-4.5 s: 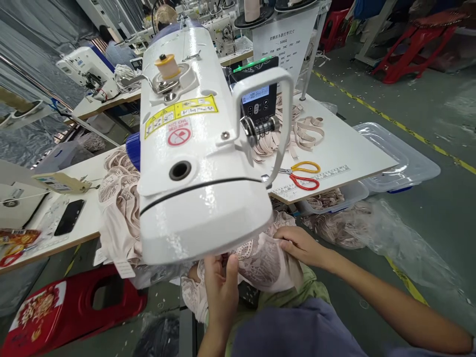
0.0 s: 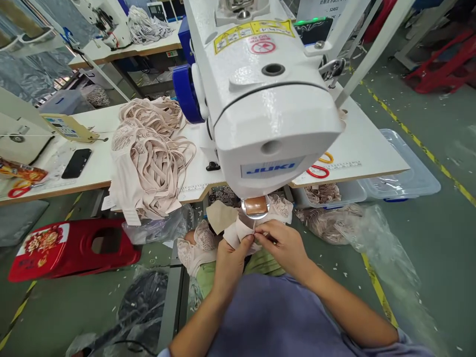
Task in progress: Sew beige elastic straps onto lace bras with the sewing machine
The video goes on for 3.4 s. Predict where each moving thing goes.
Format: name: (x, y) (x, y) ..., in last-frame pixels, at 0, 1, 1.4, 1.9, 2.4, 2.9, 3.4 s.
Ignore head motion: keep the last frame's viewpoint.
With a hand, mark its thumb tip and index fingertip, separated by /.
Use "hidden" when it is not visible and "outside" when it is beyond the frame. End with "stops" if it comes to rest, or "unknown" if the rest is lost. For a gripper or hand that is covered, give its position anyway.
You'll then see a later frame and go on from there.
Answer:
beige lace bra: (237, 226) (239, 231) (246, 229) (249, 230) (248, 225) (253, 242) (235, 214)
beige elastic strap: (257, 233) (268, 239) (274, 241) (276, 239) (275, 233) (279, 220) (268, 203)
left hand: (254, 233)/(254, 225) (253, 237)/(256, 231) (261, 242)/(262, 249) (264, 242)/(264, 249) (265, 232)/(261, 241) (209, 258)/(233, 220) (252, 236)/(259, 217)
right hand: (257, 232)/(254, 234) (266, 241)/(262, 243) (273, 243)/(276, 239) (270, 246)/(267, 245) (266, 237)/(266, 241) (272, 230)/(267, 229) (264, 206)/(279, 210)

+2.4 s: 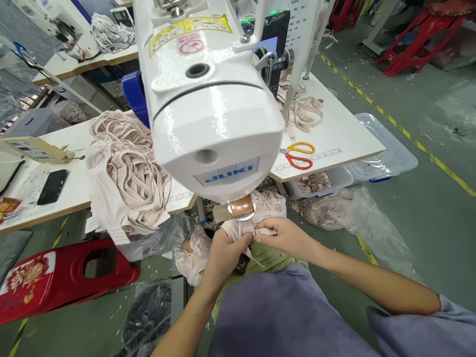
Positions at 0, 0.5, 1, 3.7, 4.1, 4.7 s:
beige lace bra: (237, 228) (240, 246) (221, 219) hidden hidden (231, 220)
beige elastic strap: (264, 232) (262, 220) (251, 204) hidden hidden hidden
left hand: (254, 232)/(251, 242) (197, 270)/(221, 225) (243, 238)/(247, 218) (247, 217)/(240, 196) (244, 224)/(239, 199) (246, 229)/(226, 205)
right hand: (255, 237)/(257, 241) (255, 231)/(252, 230) (248, 207)/(263, 210) unknown

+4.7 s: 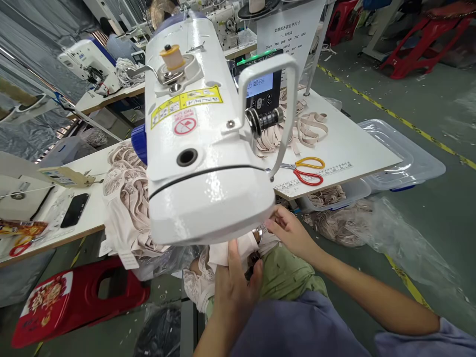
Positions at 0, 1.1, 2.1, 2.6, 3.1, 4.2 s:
beige lace bra: (237, 250) (240, 262) (242, 258) (233, 262) (232, 262) (231, 258)
red and yellow scissors: (303, 170) (303, 170) (307, 178) (292, 281) (265, 283) (257, 286)
left hand: (253, 259)/(230, 235) (242, 265)/(248, 279) (239, 259)/(241, 271) (233, 256)/(240, 268) (239, 260)/(243, 273) (231, 259)/(234, 273)
right hand: (263, 221)/(262, 218) (259, 259)/(251, 256) (307, 173)/(301, 167) (310, 279)/(301, 262) (284, 282)/(273, 267) (277, 288)/(263, 269)

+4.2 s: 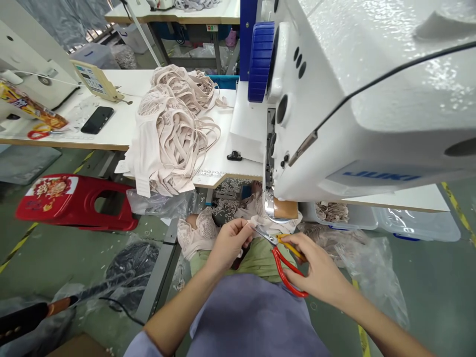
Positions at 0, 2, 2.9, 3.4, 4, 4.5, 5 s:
beige lace bra: (254, 222) (276, 235) (252, 218) (244, 220) (250, 218) (261, 217) (271, 215)
red and yellow scissors: (284, 254) (343, 179) stops
beige elastic strap: hidden (309, 209) hidden hidden hidden (306, 219) (307, 214)
right hand: (287, 265)/(278, 244) (301, 214)/(297, 217) unknown

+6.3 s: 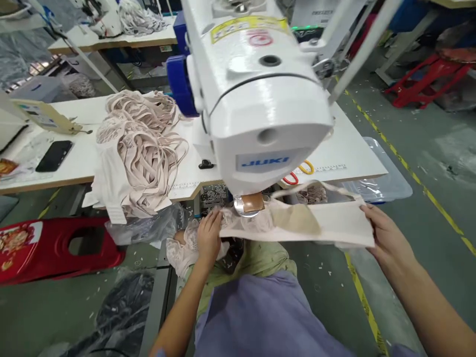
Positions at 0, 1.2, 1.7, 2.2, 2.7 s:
beige lace bra: (286, 223) (281, 253) (288, 246) (286, 245) (272, 230)
beige elastic strap: hidden hidden (266, 134) (285, 143) (278, 208)
left hand: (217, 228)/(224, 215) (270, 221)/(268, 231) (278, 234)/(262, 246) (279, 228)/(269, 237) (281, 230)/(279, 245)

